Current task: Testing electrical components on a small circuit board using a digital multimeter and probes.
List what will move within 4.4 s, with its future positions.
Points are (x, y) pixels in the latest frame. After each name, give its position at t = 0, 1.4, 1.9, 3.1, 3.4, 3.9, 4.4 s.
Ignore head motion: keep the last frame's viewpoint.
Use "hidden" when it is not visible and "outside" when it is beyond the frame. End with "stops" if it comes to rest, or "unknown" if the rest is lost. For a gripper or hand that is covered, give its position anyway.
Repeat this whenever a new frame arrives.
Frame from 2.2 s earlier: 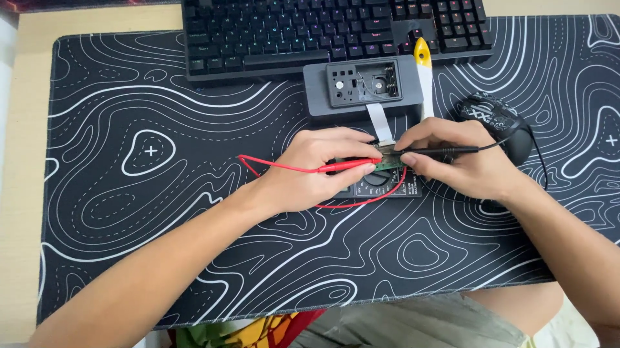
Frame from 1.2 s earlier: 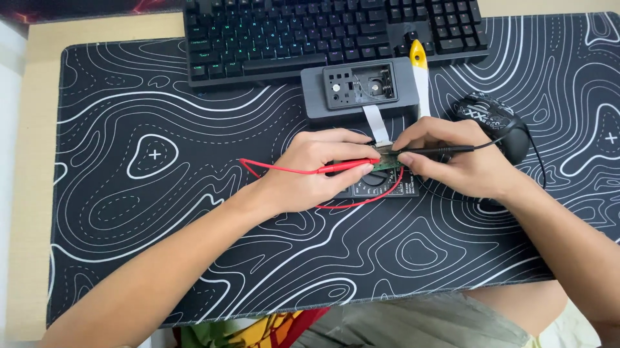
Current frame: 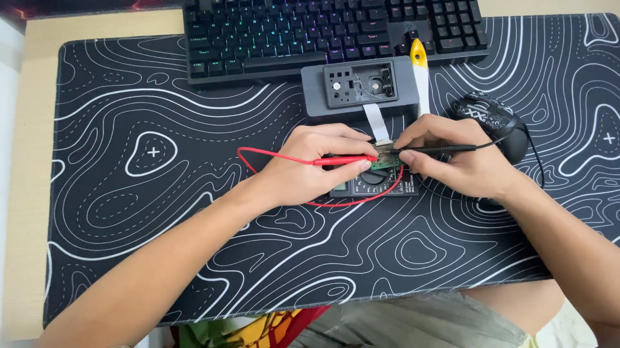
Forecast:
black multimeter probe: (436, 149) (436, 151) (437, 152) (436, 161) stops

